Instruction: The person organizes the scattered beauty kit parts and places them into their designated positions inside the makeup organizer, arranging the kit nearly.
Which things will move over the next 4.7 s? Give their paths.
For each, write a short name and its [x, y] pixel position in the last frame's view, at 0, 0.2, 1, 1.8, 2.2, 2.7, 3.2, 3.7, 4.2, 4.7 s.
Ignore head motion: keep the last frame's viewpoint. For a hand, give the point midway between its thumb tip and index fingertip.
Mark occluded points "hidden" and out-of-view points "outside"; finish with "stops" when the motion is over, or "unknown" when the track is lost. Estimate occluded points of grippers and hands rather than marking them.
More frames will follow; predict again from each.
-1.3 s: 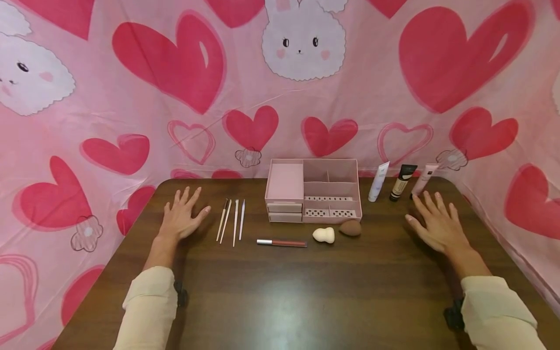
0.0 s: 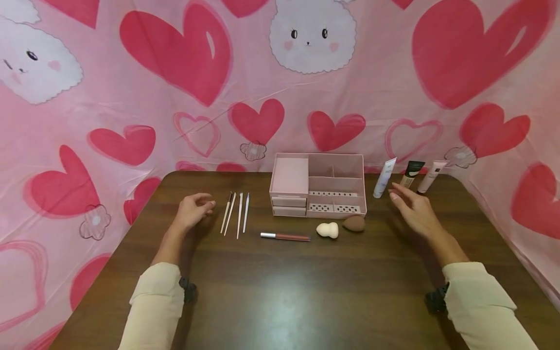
makeup brush with dark tip: [227, 213] [227, 213] [227, 213] [226, 213] [224, 212] [222, 209] [223, 204] [234, 194] [247, 186] [261, 179]
left hand: [210, 200] [214, 204] [221, 222] [221, 224] [222, 223] [221, 221] [222, 215] [233, 207] [245, 200] [260, 191]
right hand: [395, 188] [384, 186] [363, 189] stops

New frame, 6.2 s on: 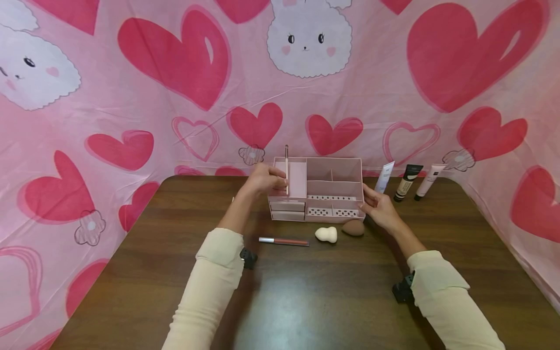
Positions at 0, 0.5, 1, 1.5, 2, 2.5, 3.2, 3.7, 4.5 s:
makeup brush with dark tip: [287, 171] [294, 173] [301, 176] [304, 179] stops
left hand: [287, 181] [295, 183] [301, 187] [305, 188] [306, 188] [301, 184] [277, 175] [257, 176] [230, 199]

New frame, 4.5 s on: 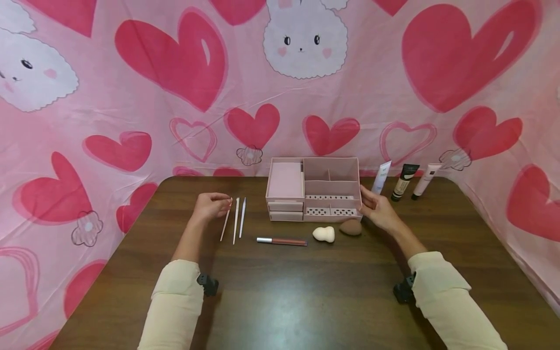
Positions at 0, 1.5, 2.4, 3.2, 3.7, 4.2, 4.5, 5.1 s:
slim pale pink makeup brush: [226, 220] [226, 220] [226, 219] [226, 218] [227, 216] [229, 213] [230, 209] [238, 202]
left hand: [228, 200] [224, 220] [225, 220] [226, 218] [226, 213] [226, 213] [229, 208] [237, 200]

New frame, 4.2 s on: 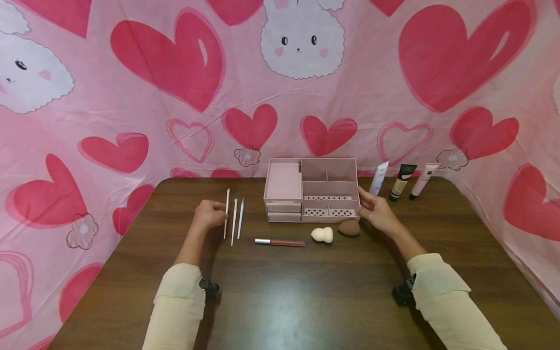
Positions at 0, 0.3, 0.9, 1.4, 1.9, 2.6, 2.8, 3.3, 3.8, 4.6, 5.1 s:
slim pale pink makeup brush: [227, 214] [228, 210] [236, 203] [242, 197] [250, 190] [264, 181] [268, 180] [278, 176] [283, 176] [297, 176] [297, 180]
left hand: [224, 214] [227, 209] [235, 201] [242, 194] [249, 186] [263, 178] [267, 177] [277, 173] [283, 174] [296, 176] [297, 180]

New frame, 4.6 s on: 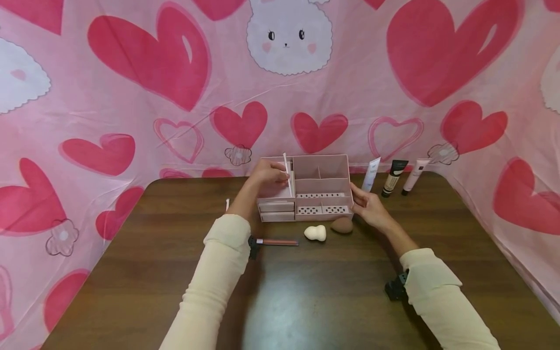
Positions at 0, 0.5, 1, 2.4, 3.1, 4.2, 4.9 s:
long white makeup brush: [227, 206] [227, 206] [227, 206] [227, 206] [227, 206] [227, 206] [222, 228]
left hand: [287, 175] [289, 178] [289, 180] [266, 172] [238, 182] [224, 216] [225, 217]

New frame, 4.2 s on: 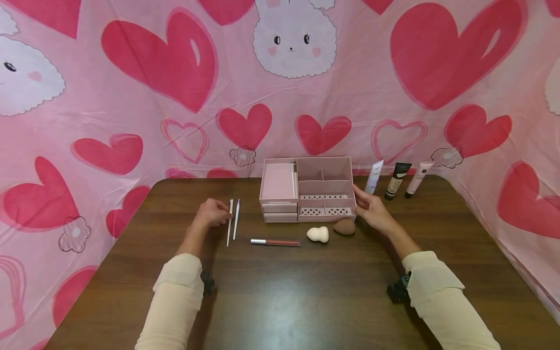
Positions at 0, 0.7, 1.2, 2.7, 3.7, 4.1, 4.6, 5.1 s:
long white makeup brush: [229, 223] [229, 222] [227, 221] [235, 204] [248, 191] [255, 184] [265, 176] [271, 174]
left hand: [228, 216] [229, 217] [230, 215] [234, 200] [247, 182] [255, 177] [264, 170] [269, 168]

